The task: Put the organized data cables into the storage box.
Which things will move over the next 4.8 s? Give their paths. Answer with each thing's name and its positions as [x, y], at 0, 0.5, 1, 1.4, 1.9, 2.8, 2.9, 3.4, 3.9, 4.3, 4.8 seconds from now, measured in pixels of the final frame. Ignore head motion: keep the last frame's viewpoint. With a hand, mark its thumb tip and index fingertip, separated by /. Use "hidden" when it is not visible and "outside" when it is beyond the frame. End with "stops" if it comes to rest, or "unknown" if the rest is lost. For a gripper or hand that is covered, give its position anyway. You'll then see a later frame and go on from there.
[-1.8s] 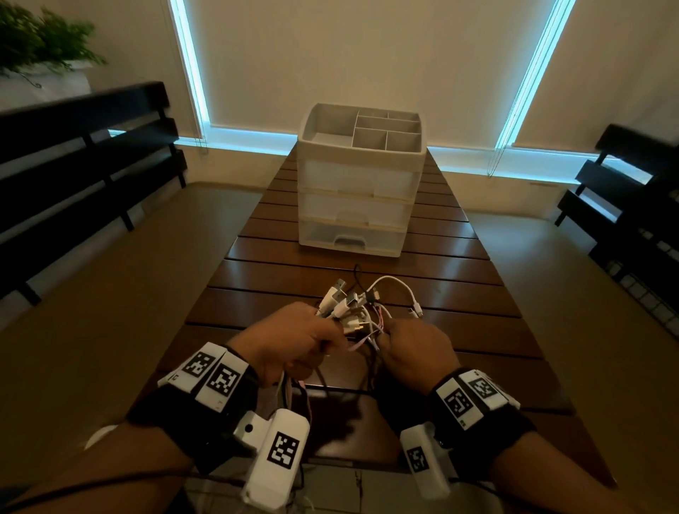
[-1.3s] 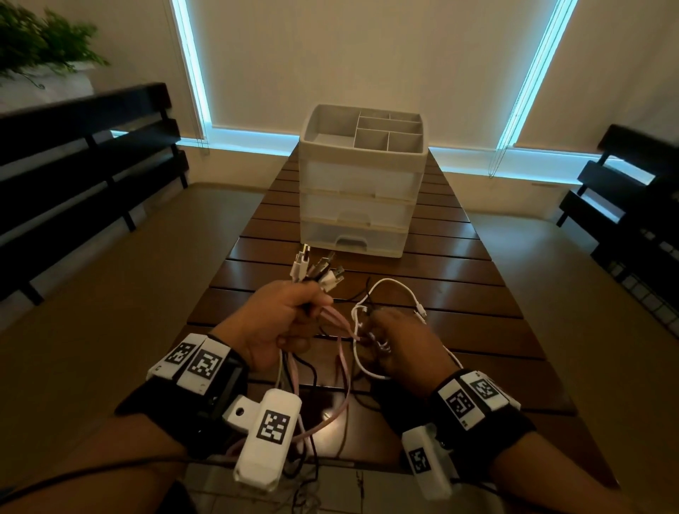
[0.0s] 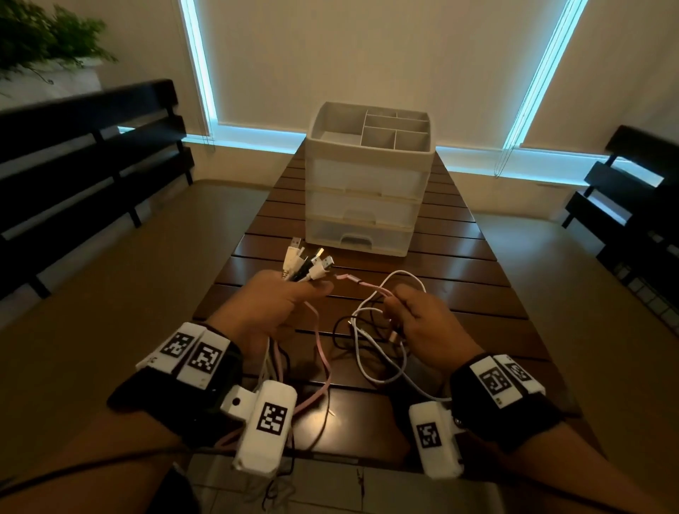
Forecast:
bundle of data cables: [304, 270] [340, 365] [324, 375] [302, 302] [312, 282] [309, 280] [309, 280] [312, 281] [337, 298] [319, 295] [332, 295]
white USB cable: [377, 329] [377, 329] [377, 329] [377, 329] [377, 329] [377, 329] [377, 329] [377, 329] [370, 320] [358, 330] [361, 353]
black data cable: [350, 334] [350, 334] [350, 334] [350, 334] [378, 338] [362, 331] [359, 326] [358, 327] [354, 330] [355, 320] [358, 342]
left hand: [331, 285]/[323, 291] [361, 404]/[339, 416] [341, 410]/[327, 414] [323, 314]/[318, 336] [333, 291]/[331, 315] [330, 286]/[330, 306] [330, 286]/[331, 307] [333, 288]/[332, 310] [355, 308]/[361, 326] [339, 306]/[350, 319] [360, 302]/[362, 312]
right hand: [386, 296]/[383, 316] [386, 383]/[360, 378] [377, 485]/[363, 491] [387, 399]/[386, 400] [407, 345]/[416, 350] [383, 346]/[386, 349] [382, 343]/[383, 347] [373, 350]/[385, 355] [358, 330]/[356, 325] [356, 327]/[362, 323] [354, 323]/[369, 308]

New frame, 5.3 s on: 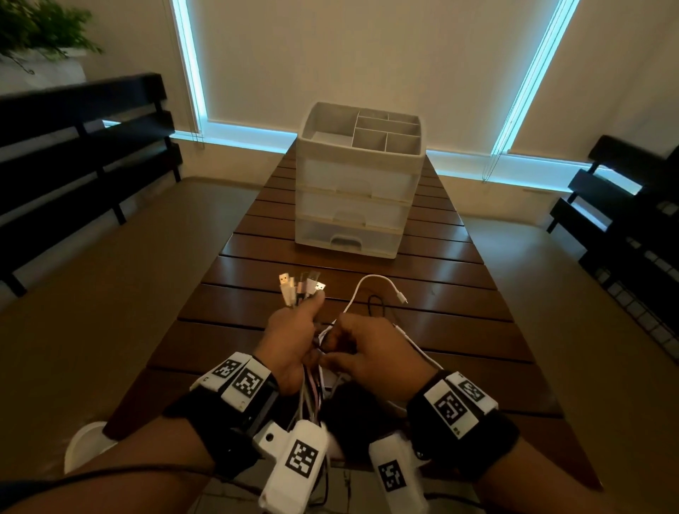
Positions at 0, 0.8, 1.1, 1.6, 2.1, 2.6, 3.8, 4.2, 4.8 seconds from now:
bundle of data cables: [300, 293] [298, 268] [335, 301] [288, 268] [312, 279] [306, 268] [327, 286] [324, 280] [322, 282]
white USB cable: [361, 297] [356, 320] [364, 336] [362, 336] [356, 334] [368, 304] [361, 336] [362, 335] [358, 331]
black data cable: [334, 337] [321, 334] [336, 362] [341, 347] [324, 333] [341, 321] [359, 335] [354, 324] [348, 323]
left hand: [324, 291]/[328, 305] [335, 282]/[326, 287] [355, 323]/[349, 327] [311, 283]/[303, 289] [330, 294]/[324, 307] [324, 276]/[318, 289] [337, 307]/[335, 305] [339, 292]/[338, 303] [335, 301]/[334, 295]
right hand: [321, 357]/[326, 344] [358, 329]/[343, 316] [351, 321]/[358, 312] [369, 317]/[368, 322] [352, 324]/[350, 323] [367, 322]/[350, 323] [366, 319]/[344, 307] [360, 329]/[363, 331] [366, 333]/[350, 324]

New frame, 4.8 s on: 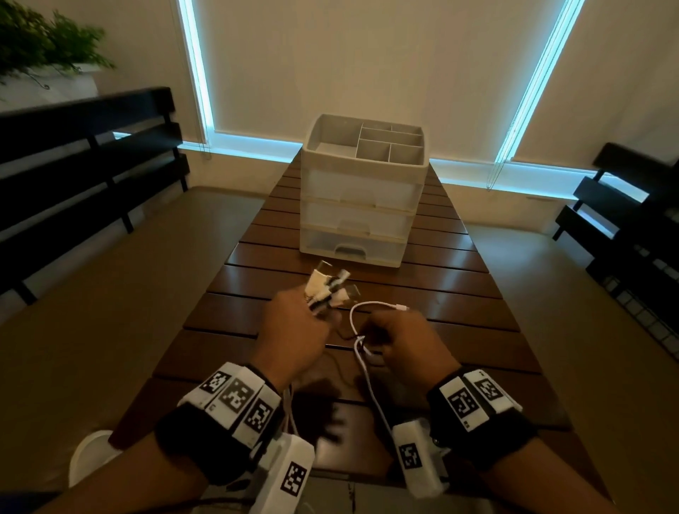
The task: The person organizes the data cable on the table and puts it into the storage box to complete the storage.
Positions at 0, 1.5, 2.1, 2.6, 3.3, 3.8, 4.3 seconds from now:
bundle of data cables: [327, 293] [285, 278] [316, 366] [320, 435] [304, 286] [306, 290] [333, 293]
white USB cable: [362, 341] [396, 378] [396, 378] [396, 378] [396, 378] [391, 369] [382, 379]
black data cable: [352, 334] [329, 304] [341, 438] outside [313, 441] [322, 441] [330, 416]
left hand: [339, 311]/[338, 305] [303, 302]/[304, 312] [332, 421]/[320, 416] [328, 504]/[306, 495] [327, 296]/[321, 321] [327, 302]/[325, 324] [353, 307]/[350, 312]
right hand: [370, 343]/[354, 334] [404, 294]/[402, 281] [416, 383]/[410, 380] [415, 506]/[405, 496] [453, 356]/[441, 340] [426, 330]/[425, 326] [375, 330]/[361, 323]

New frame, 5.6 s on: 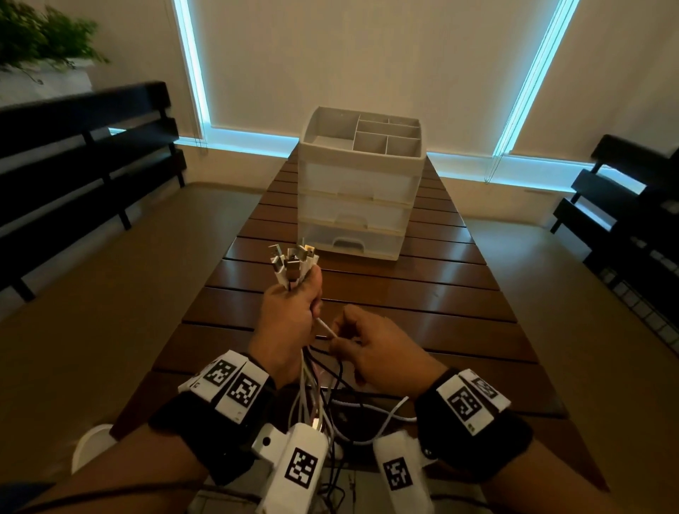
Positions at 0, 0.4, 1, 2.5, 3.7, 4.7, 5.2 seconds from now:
bundle of data cables: [294, 270] [261, 245] [248, 246] [271, 274] [194, 252] [305, 373] [272, 318]
white USB cable: [355, 392] [347, 355] [384, 331] [342, 322] [320, 313] outside hidden
black data cable: [334, 387] [328, 397] [312, 395] [311, 417] [280, 422] hidden hidden
left hand: [317, 264]/[320, 292] [287, 242]/[291, 262] [269, 242]/[272, 261] [295, 287]/[287, 284] [227, 264]/[215, 274] [305, 434]/[296, 412] [310, 332]/[283, 365]
right hand: [328, 337]/[331, 337] [348, 342]/[356, 346] [407, 302]/[414, 260] [390, 331]/[384, 335] [409, 343]/[414, 339] outside/[361, 512] [255, 474]/[255, 421]

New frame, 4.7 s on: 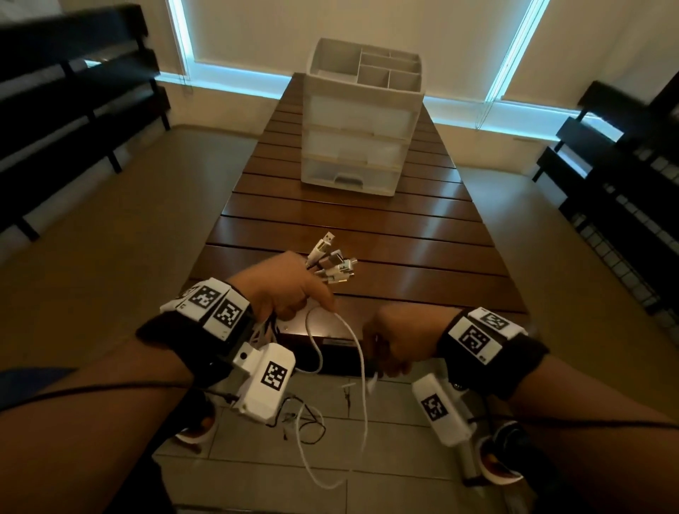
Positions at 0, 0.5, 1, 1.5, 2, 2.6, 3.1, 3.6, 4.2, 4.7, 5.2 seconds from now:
bundle of data cables: [330, 265] [308, 215] [256, 212] [290, 211] [323, 222] [323, 234] [302, 255] [305, 282] [354, 270] [337, 250] [306, 230]
left hand: [331, 309]/[324, 293] [339, 225]/[320, 246] [294, 206]/[278, 229] [321, 230]/[305, 231] [352, 248]/[342, 246] [365, 260]/[345, 262] [309, 176]/[278, 207] [272, 168]/[245, 194] [361, 315]/[366, 287] [334, 267]/[340, 252] [286, 212]/[287, 196]
right hand: [382, 369]/[372, 364] [299, 329]/[293, 299] [249, 320]/[273, 332] [276, 351]/[300, 348] [322, 158]/[299, 171] [303, 202]/[293, 230] [294, 318]/[302, 321] [344, 362]/[358, 371] [354, 294]/[354, 301] [351, 289]/[361, 292] [369, 401]/[389, 409]

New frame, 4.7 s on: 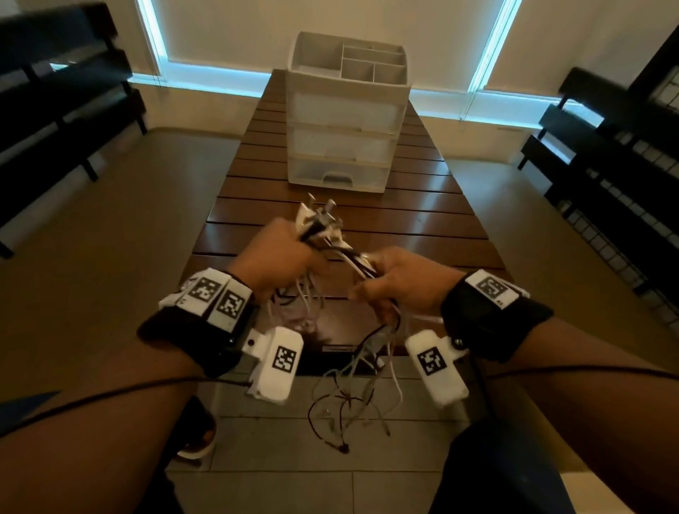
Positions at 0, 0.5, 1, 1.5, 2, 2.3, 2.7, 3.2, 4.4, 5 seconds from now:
bundle of data cables: [331, 254] [298, 235] [323, 239] [324, 268] [346, 301] [340, 311] [301, 281] [309, 279] [340, 254] hidden
left hand: [329, 272]/[334, 256] [275, 218]/[275, 201] [300, 233]/[303, 207] [313, 275]/[322, 258] [329, 316]/[333, 302] [330, 330]/[332, 309] [337, 216]/[331, 239] [342, 219]/[332, 235] [375, 256]/[378, 260] unknown
right hand: [349, 296]/[359, 297] [373, 408]/[394, 414] [373, 382]/[378, 397] [407, 391]/[410, 375] [333, 354]/[326, 321] [329, 354]/[330, 348] [356, 378]/[347, 327] [295, 333]/[294, 314] [359, 141]/[298, 162] [292, 235]/[274, 237]

